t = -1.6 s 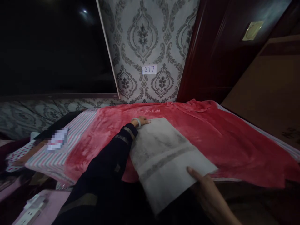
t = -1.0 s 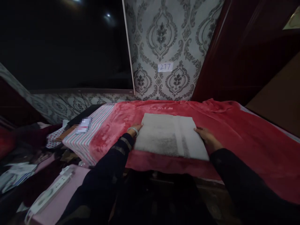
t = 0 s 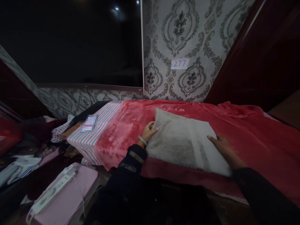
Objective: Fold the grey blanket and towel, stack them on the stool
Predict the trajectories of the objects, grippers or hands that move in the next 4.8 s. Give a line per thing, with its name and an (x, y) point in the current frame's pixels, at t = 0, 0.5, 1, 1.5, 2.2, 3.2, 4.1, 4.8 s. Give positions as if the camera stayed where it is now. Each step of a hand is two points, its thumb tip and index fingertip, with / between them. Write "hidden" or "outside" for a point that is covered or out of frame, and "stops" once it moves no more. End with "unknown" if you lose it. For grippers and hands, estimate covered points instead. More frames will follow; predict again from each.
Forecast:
folded grey towel: (185, 141) (182, 141) (184, 138) (193, 139) (198, 136) stops
left hand: (159, 128)/(157, 123) (157, 126)/(159, 122) (157, 124)/(157, 122) (166, 127)/(163, 124) (179, 136)/(172, 125) (179, 147)/(177, 137) (172, 152)/(170, 141) (172, 160)/(169, 145)
right hand: (207, 136)/(208, 137) (208, 136)/(208, 138) (207, 134)/(207, 134) (215, 131)/(215, 132) (192, 133)/(194, 125) (190, 146)/(189, 136) (201, 153)/(195, 142) (201, 155)/(195, 143)

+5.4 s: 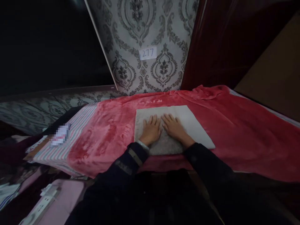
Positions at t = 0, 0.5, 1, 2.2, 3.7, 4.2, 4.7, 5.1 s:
folded grey towel: (169, 128) (169, 128) (169, 128) (167, 131) (166, 130) (165, 127) (157, 131) (157, 132)
left hand: (160, 129)/(160, 119) (148, 127)/(144, 118) (156, 116)/(151, 111) (139, 126)/(132, 120) (143, 120)/(141, 119) (140, 112)/(138, 111) (136, 118)/(132, 115) (145, 119)/(141, 113)
right hand: (165, 124)/(162, 116) (167, 121)/(164, 115) (163, 117)/(163, 112) (162, 122)/(162, 115) (194, 121)/(196, 116) (188, 116)/(188, 117) (182, 122)/(182, 116) (168, 126)/(172, 118)

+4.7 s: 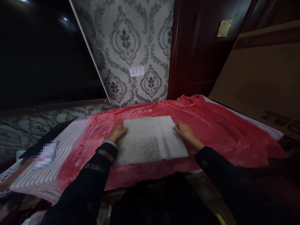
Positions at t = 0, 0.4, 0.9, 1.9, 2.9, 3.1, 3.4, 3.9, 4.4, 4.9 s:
left hand: (130, 128)/(126, 126) (139, 129)/(134, 123) (139, 129)/(134, 124) (131, 128)/(128, 125) (134, 147)/(130, 138) (135, 147)/(132, 137) (127, 150)/(126, 140) (143, 127)/(141, 122) (130, 127)/(127, 124) (139, 149)/(137, 139)
right hand: (172, 128)/(171, 123) (160, 133)/(163, 125) (157, 122)/(160, 117) (142, 127)/(145, 121) (142, 126)/(145, 121) (139, 144)/(143, 131) (143, 149)/(144, 137) (145, 128)/(144, 123) (146, 128)/(145, 123) (146, 146)/(145, 137)

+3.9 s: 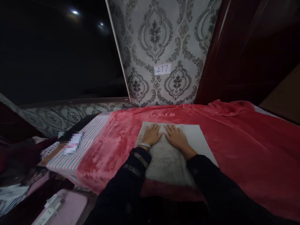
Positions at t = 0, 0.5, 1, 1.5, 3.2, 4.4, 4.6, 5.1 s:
folded grey towel: (172, 152) (172, 152) (172, 152) (172, 152) (174, 151) (190, 159) (186, 159) (183, 155)
left hand: (163, 132)/(161, 125) (148, 129)/(145, 125) (157, 157)/(155, 144) (149, 153)/(144, 143) unknown
right hand: (165, 133)/(164, 126) (166, 133)/(165, 127) (165, 155)/(165, 143) (192, 161)/(192, 150) (207, 147)/(205, 147) (202, 210)/(196, 196) (194, 206)/(190, 196) (198, 193)/(191, 183)

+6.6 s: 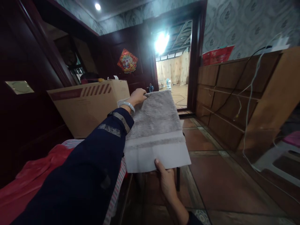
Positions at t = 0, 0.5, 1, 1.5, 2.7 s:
folded grey towel: (155, 131) (155, 130) (155, 141) stops
left hand: (145, 98)/(147, 97) (147, 99)/(148, 99) (141, 120)/(142, 117) (126, 144)/(124, 142) (130, 149)/(127, 150)
right hand: (157, 159)/(156, 158) (155, 156)/(153, 159) (155, 156)/(156, 153) (155, 154)/(160, 148) (178, 155)/(178, 154)

